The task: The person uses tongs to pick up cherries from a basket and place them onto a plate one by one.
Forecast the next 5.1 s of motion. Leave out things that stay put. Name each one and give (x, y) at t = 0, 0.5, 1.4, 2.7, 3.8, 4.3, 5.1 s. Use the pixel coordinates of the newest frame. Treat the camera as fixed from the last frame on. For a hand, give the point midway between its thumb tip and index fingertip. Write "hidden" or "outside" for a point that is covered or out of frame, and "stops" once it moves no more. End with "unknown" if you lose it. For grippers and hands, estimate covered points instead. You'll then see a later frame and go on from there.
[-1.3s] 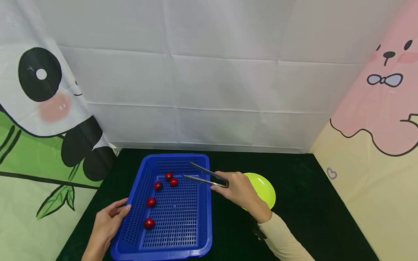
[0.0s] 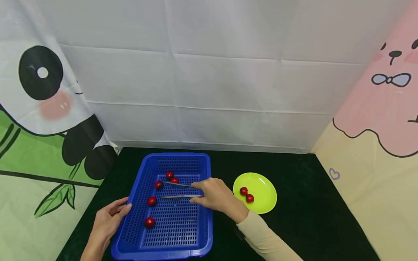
metal tongs: (189, 191) (179, 198) (170, 211) (168, 216) (187, 203) (195, 199) (205, 195)
red cherry: (150, 223) (150, 223) (150, 223) (148, 221) (164, 203) (171, 197) (180, 189)
right hand: (184, 192) (175, 200) (166, 212) (164, 216) (182, 204) (190, 199) (201, 196)

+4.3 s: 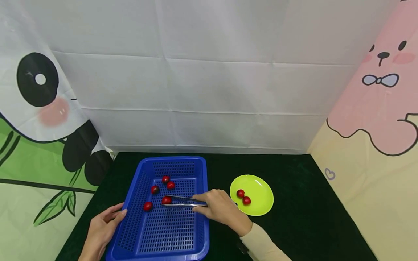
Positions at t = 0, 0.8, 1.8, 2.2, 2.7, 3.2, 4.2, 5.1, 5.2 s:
metal tongs: (191, 202) (201, 198) (220, 194) (227, 195) (240, 195) (254, 197) (273, 208) (275, 211) (275, 211)
red cherry: (167, 201) (176, 193) (195, 183) (203, 182) (218, 181) (234, 182) (254, 192) (260, 199) (259, 200)
right hand: (186, 202) (197, 199) (215, 197) (222, 197) (235, 198) (250, 200) (269, 211) (270, 214) (270, 214)

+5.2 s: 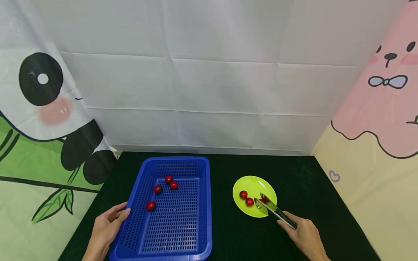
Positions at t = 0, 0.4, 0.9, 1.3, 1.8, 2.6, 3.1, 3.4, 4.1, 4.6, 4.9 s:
metal tongs: (279, 213) (279, 210) (272, 199) (264, 191) (255, 183) (231, 176) (221, 176) (215, 176) (200, 177) (189, 179) (182, 183)
right hand: (274, 216) (274, 212) (268, 201) (260, 193) (250, 185) (225, 178) (215, 177) (210, 177) (197, 178) (186, 180) (180, 185)

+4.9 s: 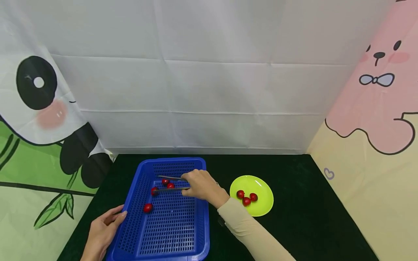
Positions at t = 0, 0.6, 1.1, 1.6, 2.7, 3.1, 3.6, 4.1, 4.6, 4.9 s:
metal tongs: (178, 184) (172, 193) (167, 198) (165, 201) (166, 197) (171, 194) (178, 191) (188, 189) (196, 187) (201, 185)
red cherry: (148, 208) (148, 208) (148, 208) (148, 208) (151, 202) (152, 199) (158, 192) (167, 190) (174, 186) (179, 182)
right hand: (177, 186) (169, 194) (164, 199) (161, 202) (162, 199) (165, 196) (172, 192) (181, 190) (189, 187) (195, 186)

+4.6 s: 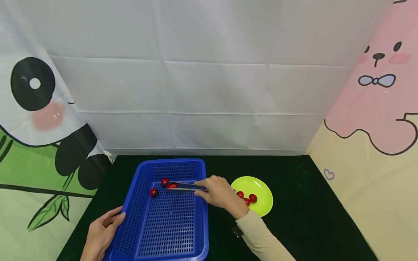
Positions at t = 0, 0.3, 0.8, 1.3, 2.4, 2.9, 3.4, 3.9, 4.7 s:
metal tongs: (195, 188) (200, 186) (211, 183) (224, 181) (255, 186) (260, 189) (260, 191) (260, 191) (256, 187)
red cherry: (173, 186) (178, 183) (189, 177) (204, 173) (237, 175) (244, 178) (246, 182) (246, 187) (251, 191)
right hand: (188, 188) (194, 186) (206, 185) (220, 184) (249, 188) (255, 191) (256, 194) (256, 193) (252, 187)

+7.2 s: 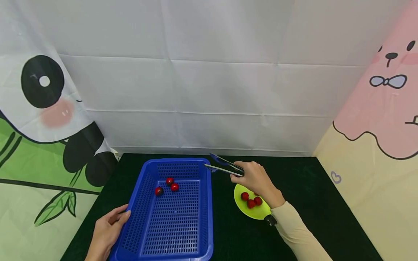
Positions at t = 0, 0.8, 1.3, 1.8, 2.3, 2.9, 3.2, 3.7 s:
metal tongs: (231, 169) (215, 171) (209, 172) (200, 175) (195, 179) (191, 183) (189, 184) (188, 185)
right hand: (226, 171) (211, 171) (203, 173) (196, 176) (190, 178) (185, 183) (183, 184) (182, 186)

